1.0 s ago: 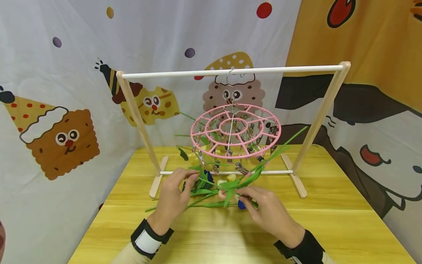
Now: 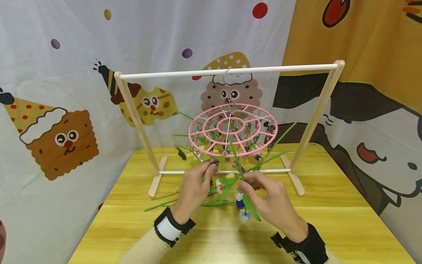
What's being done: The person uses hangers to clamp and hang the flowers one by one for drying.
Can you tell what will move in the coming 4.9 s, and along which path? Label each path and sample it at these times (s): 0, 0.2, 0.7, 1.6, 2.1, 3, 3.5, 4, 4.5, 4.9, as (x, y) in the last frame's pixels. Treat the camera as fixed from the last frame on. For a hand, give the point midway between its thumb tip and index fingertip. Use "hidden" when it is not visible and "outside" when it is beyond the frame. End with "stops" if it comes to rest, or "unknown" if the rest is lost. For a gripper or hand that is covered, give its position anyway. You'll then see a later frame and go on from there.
light blue and white tulip: (243, 180) (243, 179) (237, 176) (229, 171) (229, 172) (229, 173) (224, 175) (224, 177) hidden hidden
left hand: (218, 167) (220, 165) (223, 163) (218, 165) (216, 166) (223, 167) (221, 166) (215, 162) (206, 156) (202, 152)
right hand: (243, 186) (243, 184) (238, 180) (236, 175) (235, 176) (235, 175) (234, 178) (236, 188) (237, 199) (229, 205)

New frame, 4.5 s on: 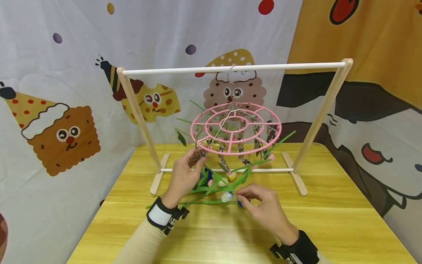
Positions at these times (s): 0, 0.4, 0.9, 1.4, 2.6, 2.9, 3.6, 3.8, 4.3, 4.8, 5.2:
dark blue tulip: (210, 203) (210, 203) (208, 203) (210, 207) (232, 200) (240, 199) (244, 196) (246, 194) (251, 186) (265, 178) (272, 177)
left hand: (209, 154) (205, 150) (195, 147) (190, 160) (193, 206) (199, 203) (210, 186) (216, 183) (228, 164) (238, 158) (223, 154)
right hand: (239, 199) (231, 204) (220, 205) (222, 210) (247, 202) (255, 201) (253, 200) (247, 197) (249, 190) (262, 182) (270, 182)

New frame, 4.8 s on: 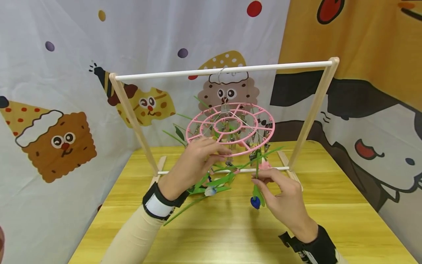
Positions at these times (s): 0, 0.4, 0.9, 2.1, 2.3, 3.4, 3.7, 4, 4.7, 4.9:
dark blue tulip: (256, 177) (263, 176) (253, 178) (239, 169) (239, 171) (232, 170) (232, 170) (232, 171) (228, 172) (226, 171)
left hand: (230, 158) (215, 155) (197, 150) (230, 174) (231, 169) (224, 163) (221, 165) (216, 163) (215, 164) (214, 166)
right hand: (255, 181) (262, 180) (256, 180) (243, 171) (244, 171) (241, 171) (240, 172) (239, 172) (235, 173) (233, 173)

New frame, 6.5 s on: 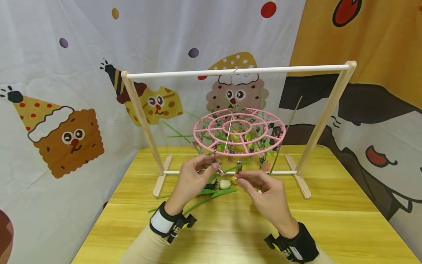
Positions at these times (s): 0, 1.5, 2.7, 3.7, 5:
dark blue tulip: (229, 170) (202, 156) stops
yellow tulip: (208, 196) (208, 196) (212, 207) (228, 194) (235, 176)
left hand: (221, 162) (194, 152) (200, 210) (208, 180) (220, 161)
right hand: (242, 181) (237, 204) (214, 211) (234, 203) (236, 177)

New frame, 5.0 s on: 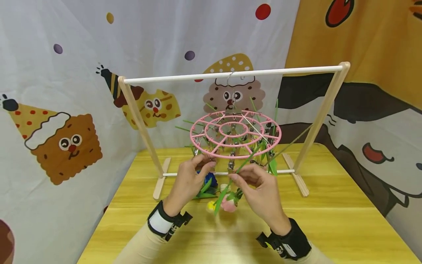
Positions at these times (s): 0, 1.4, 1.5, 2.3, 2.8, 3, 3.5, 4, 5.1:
yellow tulip: (233, 179) (230, 172) (230, 171) (228, 171) (223, 173) (218, 172) hidden hidden (188, 143)
left hand: (218, 163) (215, 164) (216, 163) (221, 164) (216, 163) (213, 160) (205, 156) (198, 153) (191, 207)
right hand: (235, 178) (234, 174) (234, 173) (234, 172) (232, 179) (232, 187) (233, 200) (234, 199) (214, 203)

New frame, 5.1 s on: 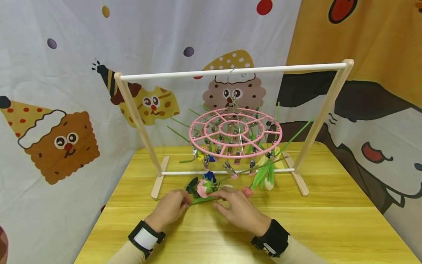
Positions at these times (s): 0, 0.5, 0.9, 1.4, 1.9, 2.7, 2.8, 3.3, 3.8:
cream white tulip: (196, 202) (206, 205) (212, 201) (217, 196) (225, 193) (239, 190) (239, 189) (237, 184) (239, 180)
left hand: (190, 206) (202, 206) (210, 204) (204, 191) (200, 175) (215, 163) (216, 164) (221, 163) (224, 167)
right hand: (213, 202) (212, 203) (212, 206) (222, 202) (232, 202) (237, 187) (237, 186) (238, 185) (239, 183)

